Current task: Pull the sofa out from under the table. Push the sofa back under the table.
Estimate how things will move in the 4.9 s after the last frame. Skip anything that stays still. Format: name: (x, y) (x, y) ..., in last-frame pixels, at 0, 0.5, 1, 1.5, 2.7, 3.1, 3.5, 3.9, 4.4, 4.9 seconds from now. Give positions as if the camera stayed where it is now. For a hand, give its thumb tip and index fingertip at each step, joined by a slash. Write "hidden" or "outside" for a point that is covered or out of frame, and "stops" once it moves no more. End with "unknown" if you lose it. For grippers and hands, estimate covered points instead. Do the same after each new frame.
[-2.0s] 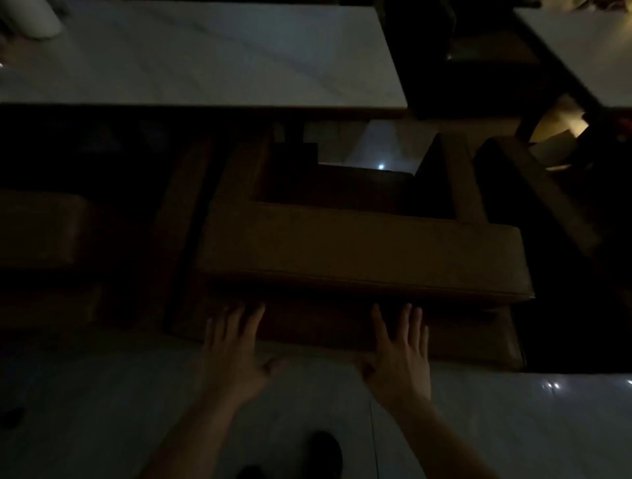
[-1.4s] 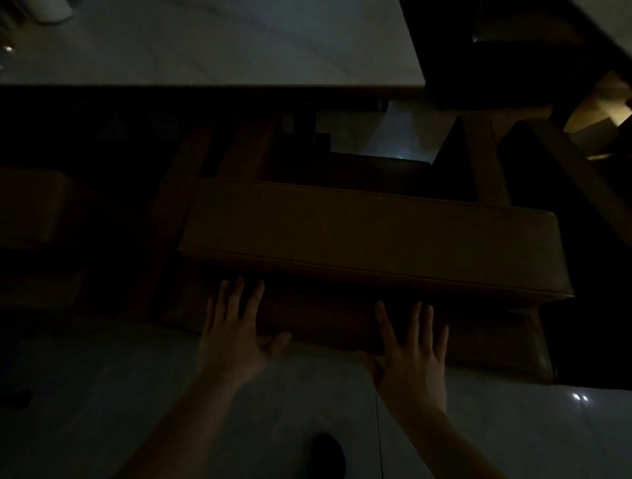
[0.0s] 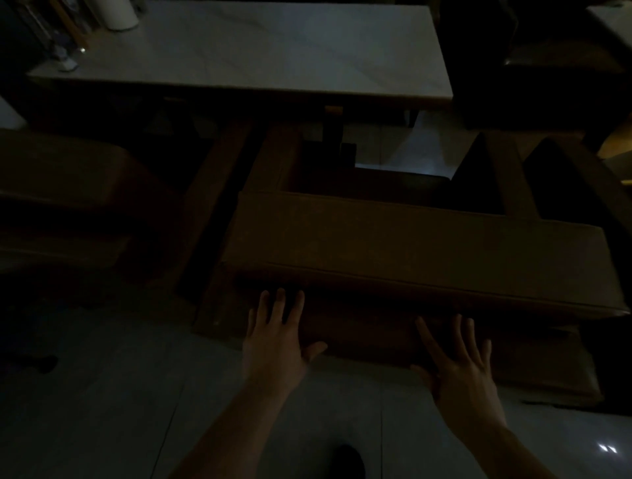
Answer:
brown leather armchair sofa: (410, 257) (416, 212) (418, 208) (418, 213) (371, 213) stops
left hand: (327, 338)/(300, 287) (346, 286)/(319, 244) (347, 282)/(319, 242) (345, 292)/(319, 251) outside/(420, 309) unknown
right hand: (416, 357)/(423, 319) (425, 300)/(431, 265) (428, 297)/(433, 262) (427, 305)/(436, 266) outside unknown

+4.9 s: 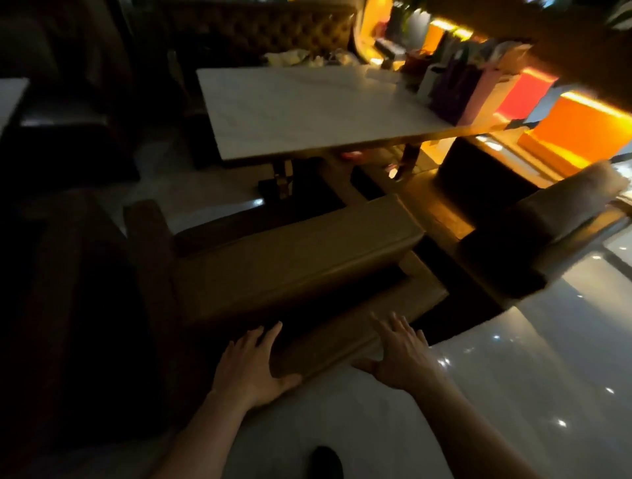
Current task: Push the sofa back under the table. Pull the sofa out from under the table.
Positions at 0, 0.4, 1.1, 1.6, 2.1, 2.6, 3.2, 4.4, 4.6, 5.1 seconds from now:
brown leather armchair sofa: (296, 272) (305, 270) (307, 274) (311, 302) (296, 272) (290, 239) (292, 250) (413, 231) stops
left hand: (304, 374)/(279, 318) (321, 373)/(292, 323) (313, 400)/(285, 351) (295, 453)/(265, 397) (287, 394)/(259, 351) (272, 337)/(247, 301) (273, 354)/(249, 317) (302, 366)/(274, 301) (358, 359)/(327, 286) (594, 344)/(558, 259)
right hand: (352, 359)/(373, 306) (363, 348)/(351, 293) (358, 376)/(351, 318) (344, 421)/(346, 353) (336, 375)/(335, 317) (316, 323)/(318, 276) (319, 338)/(321, 288) (361, 353)/(366, 284) (417, 345)/(431, 271) outside

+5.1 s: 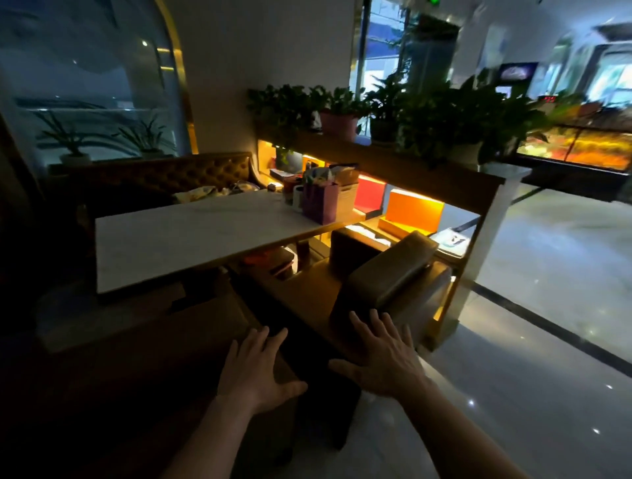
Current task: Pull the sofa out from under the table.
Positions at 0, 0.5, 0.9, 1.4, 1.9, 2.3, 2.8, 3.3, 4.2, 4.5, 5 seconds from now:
brown leather armchair sofa: (375, 286) (375, 286) (375, 286) (375, 286) (384, 284) (383, 283) (390, 290) (399, 303) (362, 275) stops
left hand: (306, 381)/(285, 323) (421, 347)/(397, 299) (433, 312)/(411, 283) (434, 301)/(413, 280) (421, 303)/(400, 289) (415, 308)/(397, 296) (426, 320)/(403, 310) (435, 331)/(411, 323) (385, 305)/(368, 297) stops
right hand: (333, 361)/(353, 308) (442, 342)/(458, 299) (445, 303)/(452, 274) (438, 283)/(436, 267) (430, 295)/(417, 273) (426, 299)/(417, 279) (435, 312)/(426, 294) (447, 320)/(434, 306) (401, 294)/(394, 277) (401, 296)/(393, 278) (403, 299)/(395, 282)

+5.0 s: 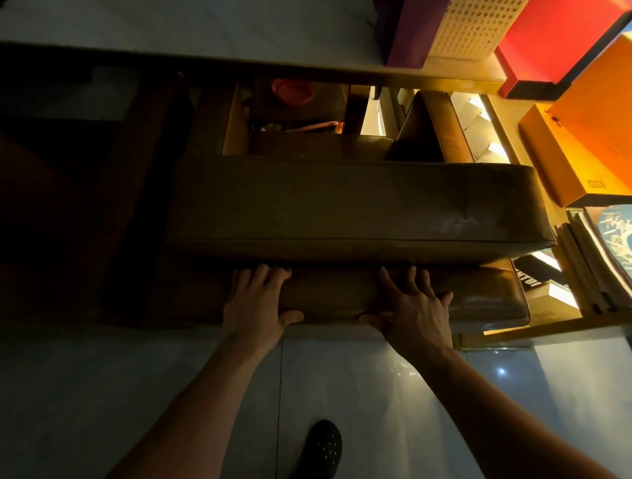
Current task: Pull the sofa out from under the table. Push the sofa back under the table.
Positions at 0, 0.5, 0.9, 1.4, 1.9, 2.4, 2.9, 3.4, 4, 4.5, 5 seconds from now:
brown leather armchair sofa: (59, 202) (59, 202) (59, 202) (59, 202) (59, 202) (59, 202) (59, 202) (59, 202) outside outside outside
brown leather armchair sofa: (355, 212) (352, 215) (350, 224) (354, 226) (372, 216) stops
left hand: (306, 308)/(289, 268) (304, 300)/(288, 259) (304, 304)/(288, 263) (288, 320)/(285, 263) (76, 343)/(92, 249) outside outside outside outside outside outside
right hand: (360, 312)/(384, 262) (357, 303)/(381, 254) (359, 306)/(384, 259) (356, 314)/(382, 261) (162, 347)/(240, 257) outside outside outside outside outside outside

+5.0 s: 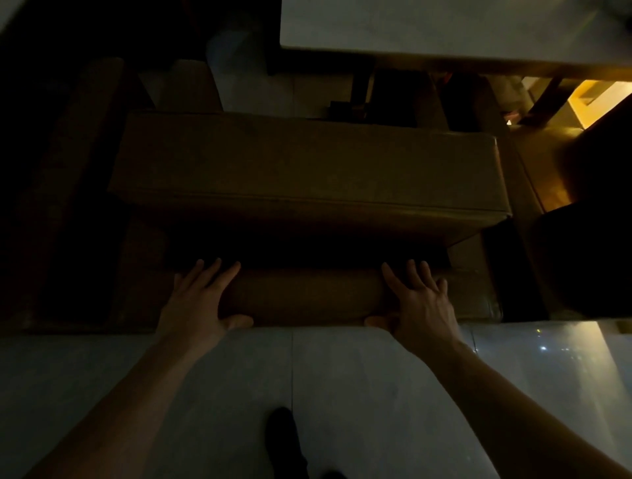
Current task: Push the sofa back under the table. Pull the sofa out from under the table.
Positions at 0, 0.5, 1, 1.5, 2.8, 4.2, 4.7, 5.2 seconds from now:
brown leather armchair sofa: (44, 198) (44, 198) (44, 198) (44, 198) (44, 198) outside outside outside
brown leather armchair sofa: (311, 183) (310, 175) (310, 185) outside stops
left hand: (253, 312)/(234, 256) (254, 311)/(233, 256) (253, 316)/(234, 261) (254, 358)/(231, 292) unknown
right hand: (364, 315)/(386, 257) (364, 311)/(386, 256) (363, 317)/(386, 261) (376, 348)/(392, 296) unknown

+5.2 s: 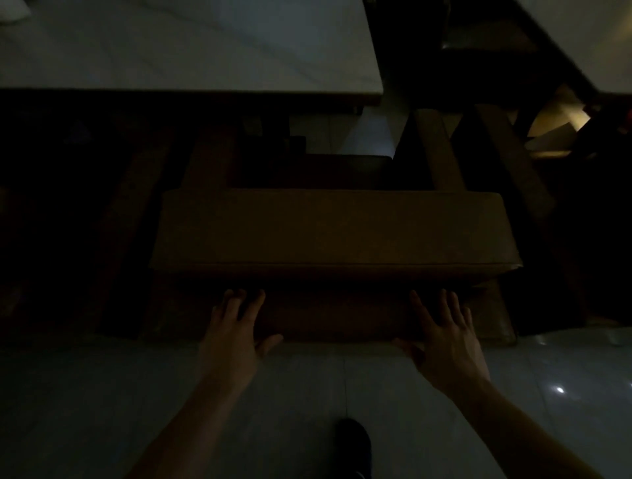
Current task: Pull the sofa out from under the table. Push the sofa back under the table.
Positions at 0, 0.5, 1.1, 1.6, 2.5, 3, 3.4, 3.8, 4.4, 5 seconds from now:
brown leather armchair sofa: (336, 242) (340, 249) (346, 228) (348, 230) (345, 244) (332, 242) (341, 243) (337, 239) (320, 242) (320, 242)
left hand: (282, 331)/(260, 294) (280, 343)/(263, 299) (282, 306)/(265, 267) (266, 314)/(247, 275) (260, 331)/(243, 291) (260, 337)/(241, 296) (259, 327)/(243, 287) (248, 337)/(236, 293) (352, 393)/(368, 352) outside
right hand: (397, 333)/(417, 294) (384, 342)/(412, 289) (383, 313)/(407, 266) (369, 318)/(381, 279) (365, 336)/(381, 289) (366, 340)/(383, 294) (366, 333)/(381, 289) (366, 335)/(380, 288) (523, 463)/(520, 357) outside

